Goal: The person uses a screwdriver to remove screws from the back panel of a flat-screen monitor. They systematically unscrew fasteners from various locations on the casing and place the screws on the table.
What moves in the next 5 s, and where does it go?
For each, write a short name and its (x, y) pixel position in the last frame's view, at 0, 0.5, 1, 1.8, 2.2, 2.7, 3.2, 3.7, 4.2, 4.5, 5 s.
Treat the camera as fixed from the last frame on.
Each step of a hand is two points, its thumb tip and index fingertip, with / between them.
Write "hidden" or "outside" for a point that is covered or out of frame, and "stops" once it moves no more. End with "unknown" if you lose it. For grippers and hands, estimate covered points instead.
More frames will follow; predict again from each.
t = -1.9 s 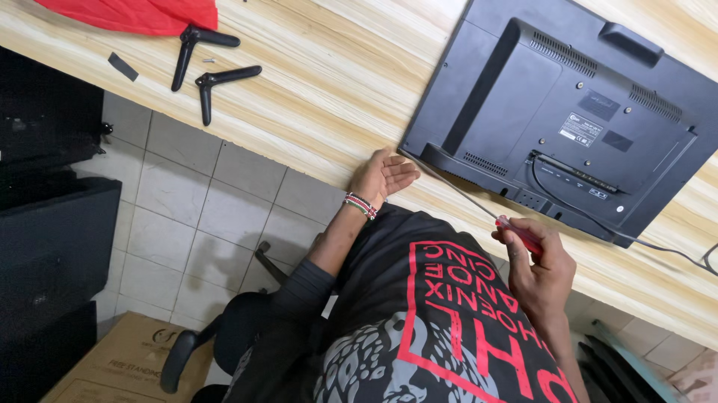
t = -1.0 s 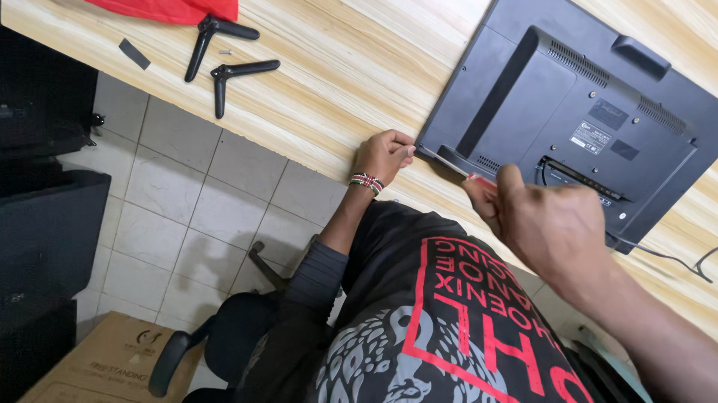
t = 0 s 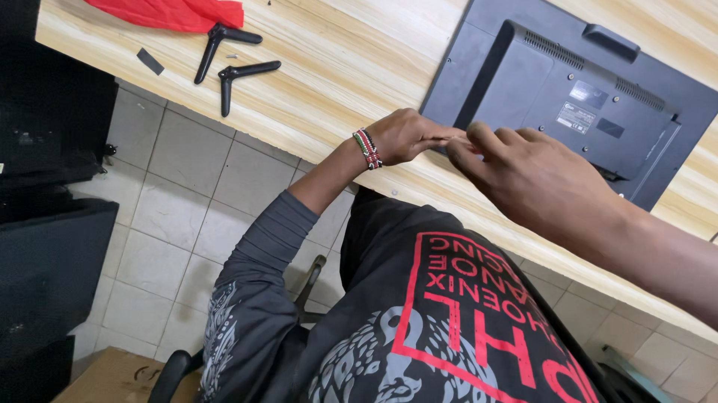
red-handled long screwdriver: (462, 143) (436, 138) (445, 129) (431, 128) (450, 118) (465, 146) (466, 143) (461, 138) (457, 146) (458, 145) (464, 125)
left hand: (447, 143)/(470, 133) (441, 142)/(452, 133) (444, 138)/(459, 134) (433, 139)/(450, 135) (435, 131)/(453, 126) (456, 149)/(470, 147) (439, 143)/(464, 142) (443, 141)/(459, 142) (437, 144)/(457, 146) (436, 146)/(459, 146) (278, 11)/(273, 7)
right hand: (487, 170)/(459, 147) (469, 147)/(463, 151) (452, 119)/(462, 146) (460, 131)/(447, 132) (500, 129)/(468, 115) (471, 156)/(541, 185) (470, 161)/(515, 162) (498, 167)/(475, 141) (497, 168)/(473, 147) (481, 178)/(463, 153) (490, 141)/(473, 132)

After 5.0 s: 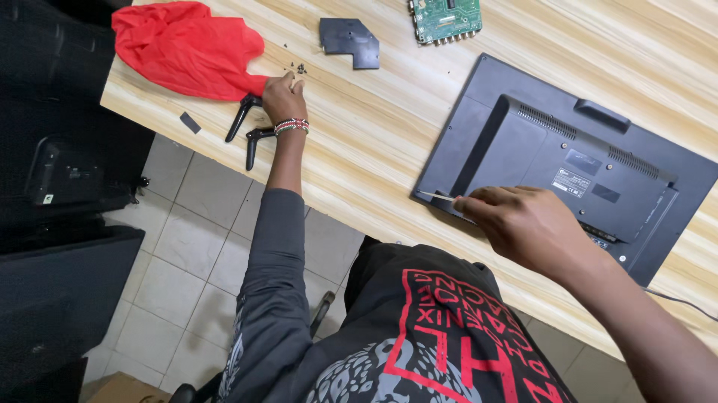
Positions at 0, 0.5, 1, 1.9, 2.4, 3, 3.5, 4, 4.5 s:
red-handled long screwdriver: (451, 199) (503, 199) (505, 207) (522, 160) (515, 130) (495, 114) (488, 114) (496, 113) (483, 122)
small black screw: hidden hidden (420, 151) (455, 116) (456, 106) hidden hidden hidden hidden
left hand: (301, 84)/(296, 80) (338, 124)/(348, 131) (416, 147)/(424, 143) (445, 140)/(436, 121) (445, 136)/(445, 123) (498, 129)/(500, 136) (492, 129)/(496, 129) (484, 125)/(500, 116) (462, 128)/(472, 112)
right hand: (474, 215)/(459, 206) (526, 223)/(540, 208) (531, 229)/(544, 221) (544, 174)/(550, 173) (530, 143)/(536, 140) (492, 103)/(533, 128) (502, 108)/(546, 137) (510, 114)/(538, 128) (485, 132)/(516, 137)

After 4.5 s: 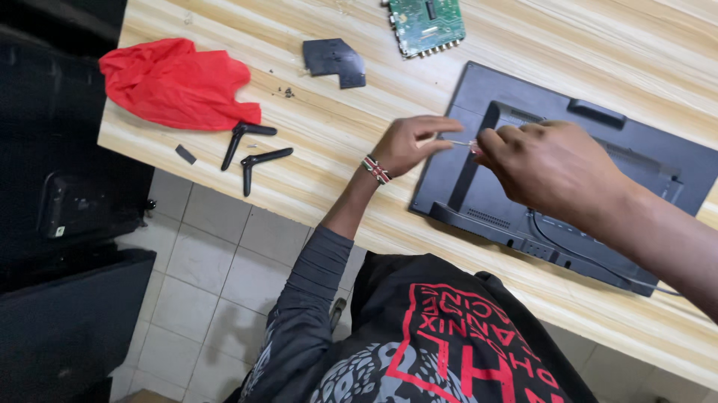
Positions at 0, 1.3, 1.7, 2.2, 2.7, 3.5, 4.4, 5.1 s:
red-handled long screwdriver: (471, 146) (496, 178) (499, 177) (535, 139) (566, 46) (556, 38) (547, 34) (536, 18)
small black screw: hidden (396, 139) (397, 135) (434, 85) (489, 34) (484, 34) hidden hidden
left hand: (454, 145)/(463, 129) (387, 130)/(397, 130) (390, 130)/(400, 128) (432, 109)/(442, 110) (461, 105)/(459, 81) (461, 105)/(458, 80) (478, 67)/(480, 58) (483, 72)/(476, 55)
right hand: (474, 156)/(506, 159) (535, 201)/(544, 191) (535, 198)/(545, 189) (591, 151)/(584, 156) (599, 36)/(605, 41) (578, 32)/(589, 30) (559, 34)/(573, 27) (546, 17)/(552, 13)

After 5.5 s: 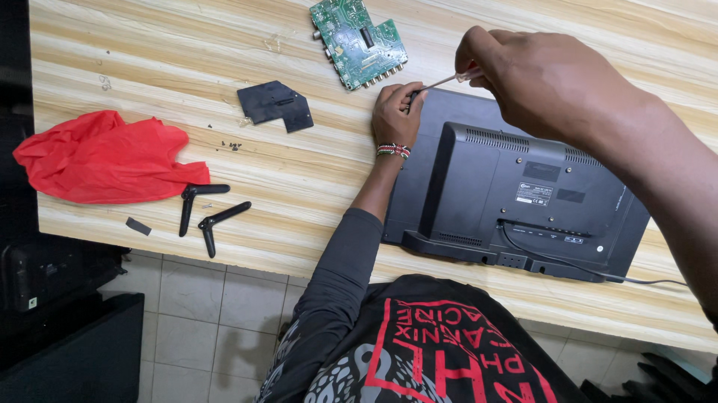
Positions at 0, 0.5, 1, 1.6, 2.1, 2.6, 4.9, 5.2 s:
red-handled long screwdriver: (460, 76) (449, 82) (471, 80) (466, 78) (464, 81) (464, 74) (591, 344) (628, 344)
left hand: (423, 93)/(421, 84) (433, 96)/(420, 72) (450, 86)/(460, 83) (463, 84)/(463, 83) (464, 83)/(456, 95) (450, 87)/(470, 82) unknown
right hand: (480, 77)/(474, 63) (445, 63)/(509, 79) (504, 88)/(460, 69) (451, 71)/(523, 85) (501, 77)/(489, 76) (451, 84)/(510, 80) (551, 370)/(528, 375) (592, 352)/(551, 336)

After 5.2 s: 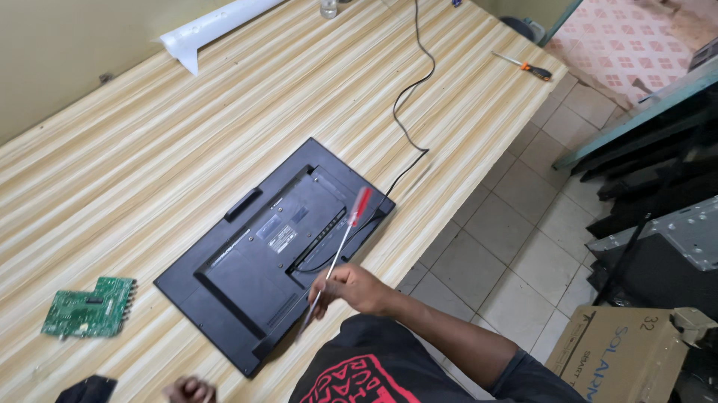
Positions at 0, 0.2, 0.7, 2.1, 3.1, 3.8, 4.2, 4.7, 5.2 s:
red-handled long screwdriver: (338, 255) (361, 260) (386, 255) (346, 103) (315, 97) (321, 90) stops
small black screw: hidden hidden (307, 287) (312, 126) hidden hidden hidden hidden hidden
left hand: (186, 373)/(196, 374) (244, 333)/(251, 325) (302, 292)/(306, 283) (302, 216)/(311, 219) (320, 86)/(313, 80) (331, 96)/(326, 102) (327, 101)/(331, 102) (330, 102)/(326, 119) (327, 97)/(327, 113)
right hand: (316, 285)/(311, 302) (318, 282)/(308, 288) (337, 266)/(326, 267) (323, 118)/(319, 121) (310, 118)/(326, 122) (336, 76)/(335, 81) (343, 79)/(331, 83) (327, 88)/(338, 83) (314, 83)/(337, 76)

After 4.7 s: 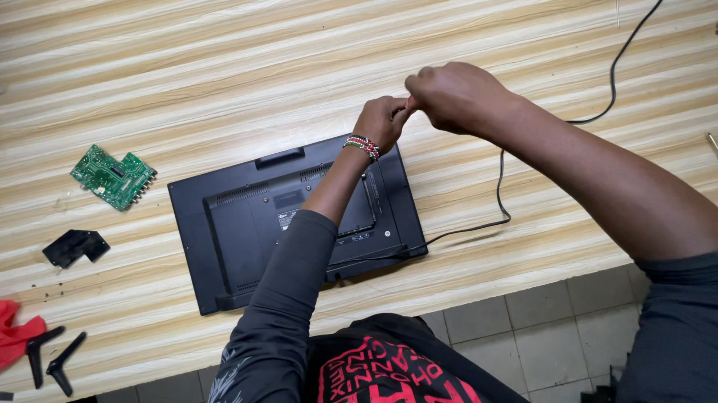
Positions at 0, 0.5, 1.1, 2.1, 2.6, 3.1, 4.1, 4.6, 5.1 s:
red-handled long screwdriver: (409, 104) (414, 95) (404, 98) (424, 98) (433, 98) (443, 225) (457, 283) (462, 257) (486, 215)
small black screw: hidden hidden hidden hidden hidden hidden (356, 240) (374, 227) (411, 192)
left hand: (414, 108)/(398, 125) (413, 101)/(403, 117) (403, 104)/(399, 115) (394, 145)/(375, 127) (352, 153)/(360, 144) (327, 223)/(329, 219) (347, 237)/(358, 231) (376, 233)/(384, 228) (424, 238)/(395, 187)
right hand: (413, 100)/(432, 98) (403, 82)/(438, 84) (391, 72)/(425, 80) (377, 88)/(382, 58) (420, 97)/(417, 123) (429, 214)/(413, 223) (430, 269)/(413, 266) (444, 250)/(431, 241) (460, 205)/(452, 203)

